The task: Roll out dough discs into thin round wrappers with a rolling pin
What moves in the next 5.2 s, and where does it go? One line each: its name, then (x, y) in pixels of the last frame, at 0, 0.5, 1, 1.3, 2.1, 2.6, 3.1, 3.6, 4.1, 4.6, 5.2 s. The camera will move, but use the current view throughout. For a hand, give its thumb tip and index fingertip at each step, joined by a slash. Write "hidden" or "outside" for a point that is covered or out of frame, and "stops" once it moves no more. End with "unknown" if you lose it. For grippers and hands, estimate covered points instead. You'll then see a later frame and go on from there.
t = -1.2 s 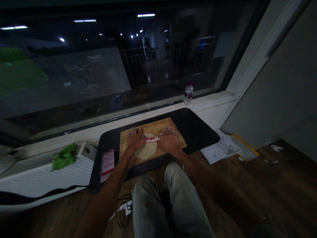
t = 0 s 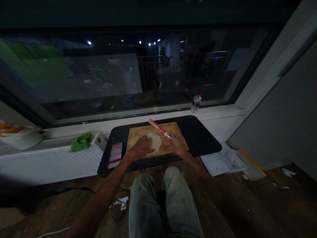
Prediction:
wooden rolling pin with red label: hidden (163, 132) (160, 132) (157, 132) (157, 132) (156, 132) (157, 132) (154, 137) (154, 139) (156, 142) (156, 146)
left hand: (154, 150)/(152, 140) (150, 150)/(152, 141) (142, 150)/(147, 146) (142, 149)/(148, 148) (144, 150)/(147, 150) (146, 150)/(147, 150) (150, 151)/(146, 142) (147, 137)/(146, 136) (145, 135)/(148, 130) (145, 139)/(147, 133) (146, 146)/(146, 140)

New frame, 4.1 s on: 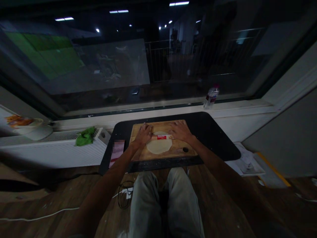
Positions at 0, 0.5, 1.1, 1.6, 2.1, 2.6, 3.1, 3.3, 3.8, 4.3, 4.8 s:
wooden rolling pin with red label: (159, 137) (161, 141) (161, 146) (160, 151) (160, 148) (158, 143) (160, 144) (162, 143) (162, 141) stops
left hand: (150, 132)/(153, 127) (150, 137)/(152, 130) (150, 146)/(151, 138) (150, 153)/(152, 144) (150, 149)/(149, 141) (149, 143)/(150, 137) (158, 153)/(156, 141) (161, 156)/(158, 143) (176, 162)/(171, 146) (191, 162)/(187, 151) (167, 162)/(170, 143)
right hand: (168, 130)/(169, 125) (169, 134)/(169, 128) (172, 141)/(172, 133) (174, 148)/(173, 138) (171, 141)/(171, 134) (160, 128)/(162, 120) (156, 125)/(158, 118) (154, 125)/(156, 118) (148, 127)/(147, 119) (145, 129)/(143, 122) (159, 126)/(156, 118)

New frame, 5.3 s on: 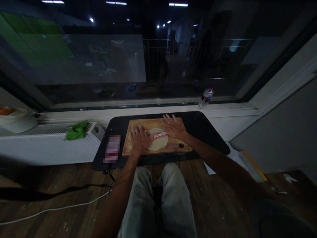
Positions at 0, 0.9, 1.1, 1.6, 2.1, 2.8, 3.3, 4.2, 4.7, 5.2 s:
wooden rolling pin with red label: (158, 136) (153, 139) (152, 140) (152, 140) (151, 140) (171, 130) stops
left hand: (145, 131)/(140, 125) (146, 127)/(144, 122) (146, 127)/(145, 122) (147, 128)/(147, 121) (144, 125)/(142, 121) (155, 149)/(153, 136) (154, 148)/(153, 137) (158, 146)/(159, 146) (154, 150)/(157, 149) (150, 148)/(155, 146)
right hand: (164, 128)/(161, 120) (164, 141)/(167, 132) (164, 143)/(168, 134) (162, 145)/(166, 137) (161, 145)/(162, 143) (165, 140)/(163, 139) (162, 144)/(159, 144) (164, 145)/(161, 145) (160, 149)/(158, 150) (172, 138)/(170, 131)

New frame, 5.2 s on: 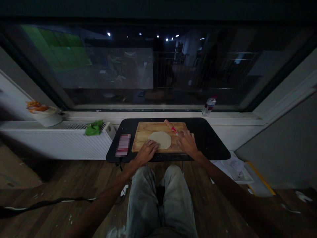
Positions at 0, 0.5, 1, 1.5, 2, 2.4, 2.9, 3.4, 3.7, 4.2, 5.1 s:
wooden rolling pin with red label: (175, 132) (168, 132) (155, 138) (153, 136) (153, 136) (155, 144) (160, 135) (154, 141) (152, 141) (152, 147) (158, 142)
left hand: (156, 148)/(160, 147) (155, 149)/(158, 149) (157, 149)/(158, 150) (157, 149)/(158, 150) (156, 149)/(159, 149) (149, 159)/(158, 151) (152, 149)/(155, 149) (153, 149)/(157, 147) (152, 148)/(155, 147) (153, 147)/(155, 142) (152, 135)/(154, 128)
right hand: (176, 141)/(175, 134) (177, 140)/(175, 135) (166, 149)/(165, 143) (164, 148)/(163, 143) (165, 147)/(163, 143) (169, 150)/(165, 147) (169, 147)/(167, 144) (167, 148)/(164, 145) (166, 148)/(163, 145) (168, 149)/(163, 146) (169, 138)/(166, 132)

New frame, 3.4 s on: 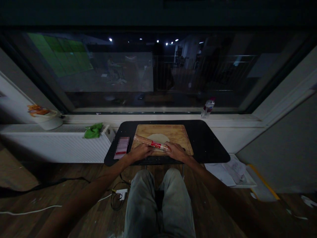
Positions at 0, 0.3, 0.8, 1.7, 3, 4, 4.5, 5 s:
wooden rolling pin with red label: (152, 143) (150, 144) (150, 149) (157, 145) stops
left hand: (152, 151)/(156, 150) (151, 151)/(155, 149) (152, 149)/(154, 145) (151, 137)/(153, 131) (151, 138)/(151, 131) (154, 134)/(154, 130) (153, 137)/(155, 131) (151, 137)/(151, 130)
right hand: (166, 151)/(163, 148) (165, 151)/(162, 147) (167, 151)/(162, 149) (168, 140)/(165, 134) (168, 140)/(168, 134) (169, 146)/(171, 139) (166, 149)/(170, 142) (167, 140)/(169, 134)

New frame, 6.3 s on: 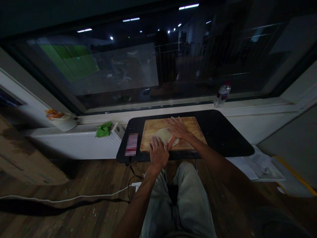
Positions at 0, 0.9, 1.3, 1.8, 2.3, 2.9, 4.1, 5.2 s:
wooden rolling pin with red label: (170, 144) (168, 141) (166, 138) (167, 139) (167, 141) (168, 143) (165, 143) (161, 134)
left hand: (165, 144)/(158, 137) (162, 141)/(158, 133) (155, 134)/(155, 125) (159, 132)/(158, 125) (159, 140)/(157, 133) (163, 146)/(161, 138) (162, 132)/(160, 127) unknown
right hand: (167, 129)/(165, 121) (172, 128)/(174, 121) (172, 132)/(173, 125) (173, 133)/(173, 126) (171, 132)/(172, 122) (169, 128)/(170, 120) (175, 140)/(174, 137) (172, 131)/(169, 129)

